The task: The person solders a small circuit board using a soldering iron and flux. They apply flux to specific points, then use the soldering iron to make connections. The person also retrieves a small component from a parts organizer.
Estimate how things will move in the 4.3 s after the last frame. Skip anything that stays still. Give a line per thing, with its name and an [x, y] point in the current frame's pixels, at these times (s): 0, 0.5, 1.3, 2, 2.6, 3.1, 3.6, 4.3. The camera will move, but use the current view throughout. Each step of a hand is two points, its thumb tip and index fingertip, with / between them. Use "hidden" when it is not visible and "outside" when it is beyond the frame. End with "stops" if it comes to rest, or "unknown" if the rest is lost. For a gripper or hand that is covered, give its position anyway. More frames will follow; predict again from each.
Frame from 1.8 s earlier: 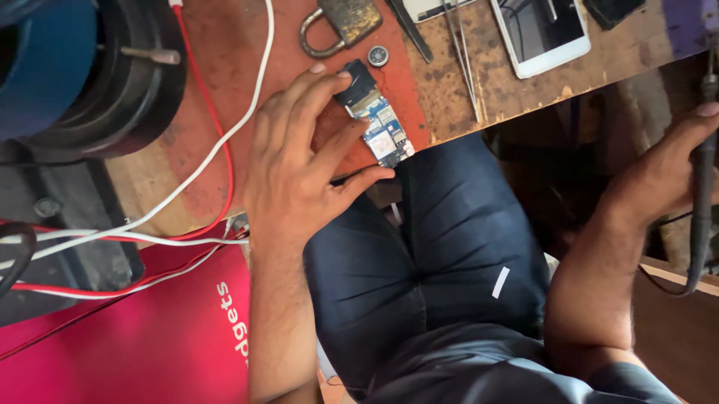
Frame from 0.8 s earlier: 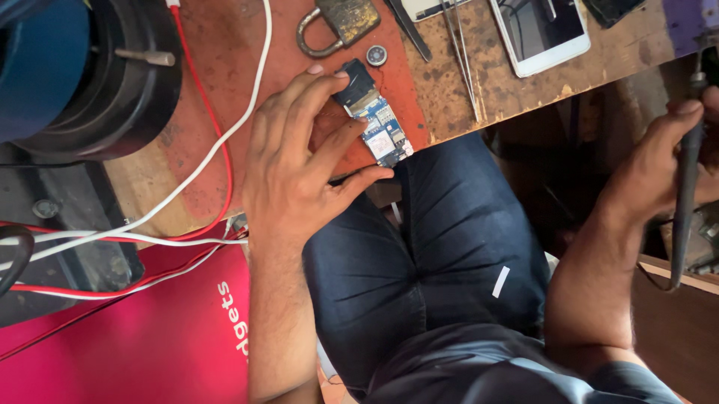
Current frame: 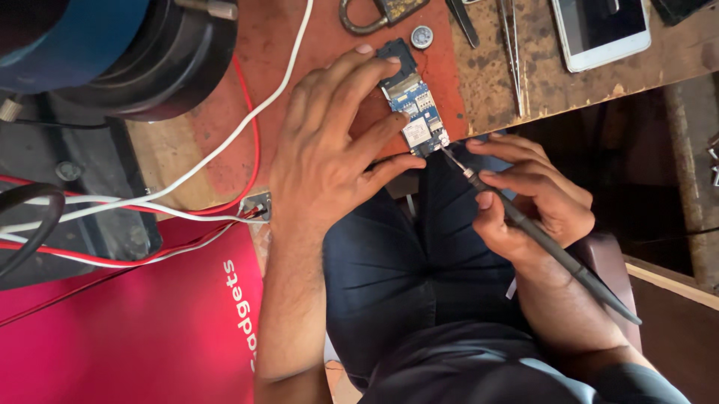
black soldering iron: [532, 229] [528, 228] [523, 228] [525, 228] [528, 229] [528, 229] [537, 230] [554, 213]
left hand: [415, 168]/[396, 119] [410, 170]/[397, 123] [413, 171]/[395, 127] [412, 171]/[394, 126] [416, 171]/[394, 126] [416, 171]/[394, 126] [415, 171]/[393, 126] [429, 165]/[397, 129]
right hand: [476, 181]/[487, 174] [465, 181]/[480, 171] [461, 184]/[475, 173] [463, 184]/[477, 171] [465, 183]/[479, 172] [464, 182]/[478, 171] [483, 178]/[492, 174] [522, 177]/[524, 171]

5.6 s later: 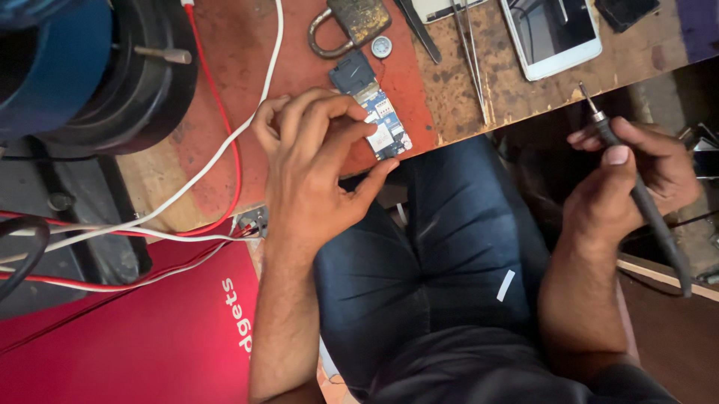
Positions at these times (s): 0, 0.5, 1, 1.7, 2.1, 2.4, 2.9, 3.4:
black soldering iron: [636, 187] [679, 187] outside [705, 184] [658, 193] [520, 216] [503, 212] [505, 216]
left hand: [393, 163]/[366, 133] [391, 162]/[364, 127] [386, 162]/[362, 136] [386, 163]/[362, 137] [388, 163]/[362, 135] [382, 164]/[351, 137] stops
right hand: [621, 145]/[619, 129] [682, 115]/[687, 118] outside [717, 111]/outside [646, 127]/[659, 124] [459, 178]/[461, 164] [435, 176]/[436, 162] [437, 177]/[438, 163]

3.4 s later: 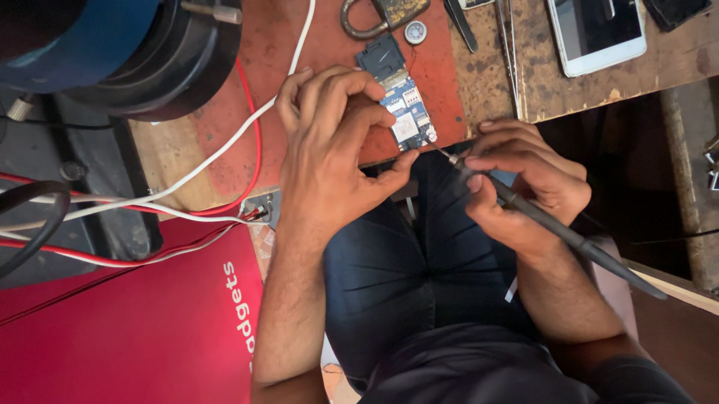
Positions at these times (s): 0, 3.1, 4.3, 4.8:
black soldering iron: [543, 219] hidden [646, 232] [635, 238]
left hand: [410, 157]/[382, 122] [418, 160]/[393, 126] [419, 163]/[394, 130] [418, 166]/[392, 134]
right hand: [471, 172]/[475, 157] outside [556, 222]/[579, 178] [542, 211]/[566, 175]

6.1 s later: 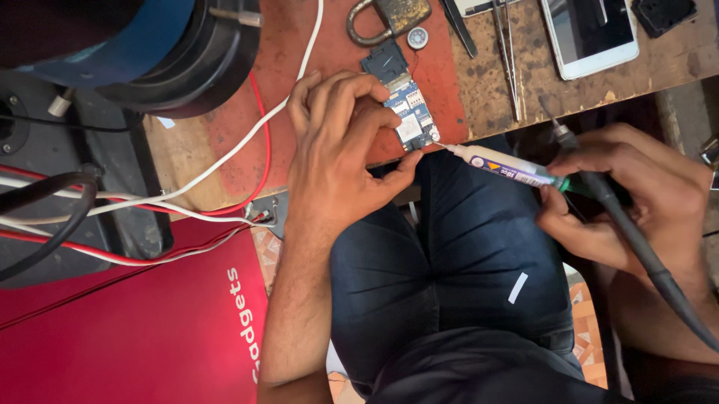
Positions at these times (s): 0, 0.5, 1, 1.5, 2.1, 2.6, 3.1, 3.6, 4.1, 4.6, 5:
black soldering iron: [624, 222] [589, 227] [530, 245] [667, 221] outside [693, 103] [581, 196] outside outside outside outside
flux syringe with green plunger: [526, 172] [512, 175] [488, 192] [611, 148] outside outside [703, 2] stops
left hand: [415, 156]/[390, 124] [416, 149]/[388, 117] [417, 148]/[390, 114] [420, 148]/[396, 117] [423, 145]/[399, 116] [418, 148]/[393, 117] [418, 146]/[391, 114] [418, 144]/[395, 111] [423, 143]/[402, 116] stops
right hand: [543, 188]/[560, 163] [525, 198]/[551, 177] [494, 218]/[511, 218] [614, 174]/[662, 166] outside unknown

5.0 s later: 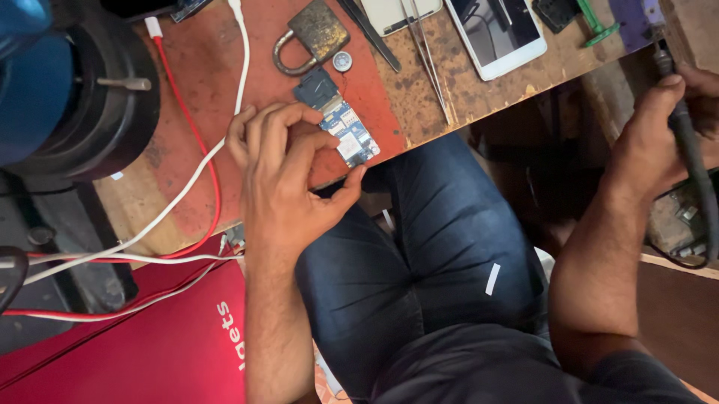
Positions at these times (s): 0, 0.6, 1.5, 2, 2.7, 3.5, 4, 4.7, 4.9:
black soldering iron: [685, 137] [499, 194] [499, 156] [494, 171] [493, 171] [493, 174] [494, 175] [697, 108] [699, 144]
left hand: [358, 170]/[328, 149] [353, 175]/[324, 149] [358, 176]/[334, 148] [360, 178]/[337, 150] [361, 178]/[339, 150] [363, 179]/[339, 150] [364, 179]/[340, 151] [374, 172]/[352, 146] [377, 168]/[355, 143]
right hand: [674, 90]/[681, 73] [445, 165]/[453, 149] [429, 149]/[429, 134] [424, 164]/[423, 150] [422, 164]/[422, 148] [424, 166]/[421, 151] [422, 168]/[421, 153] [680, 69]/[688, 52] [694, 84]/[704, 80]

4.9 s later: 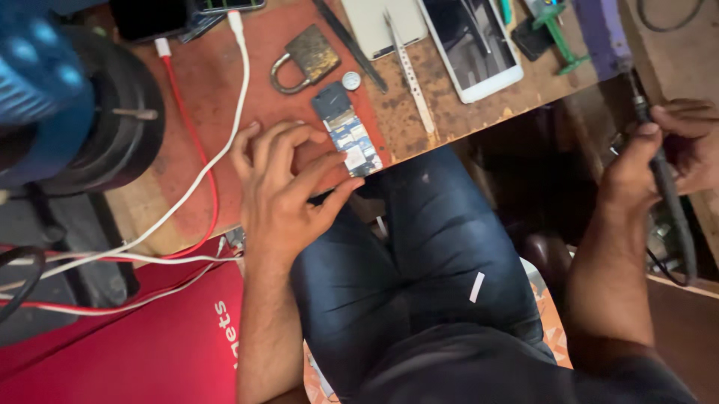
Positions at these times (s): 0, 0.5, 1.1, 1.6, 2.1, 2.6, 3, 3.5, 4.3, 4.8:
black soldering iron: [662, 174] [634, 187] [638, 176] [628, 176] [476, 210] [464, 206] [463, 206] [462, 209] [461, 211] [482, 190]
left hand: [360, 184]/[339, 160] [362, 183]/[341, 160] [363, 186]/[340, 162] [356, 185]/[336, 160] [345, 187]/[324, 163] [346, 188]/[325, 165] stops
right hand: [656, 119]/[665, 116] [620, 131]/[632, 131] [615, 128]/[634, 126] [608, 122]/[624, 121] [414, 188]/[418, 175] [404, 189]/[406, 176] [404, 191]/[405, 177] [403, 194]/[405, 181] [401, 196]/[403, 183] [440, 158]/[444, 142]

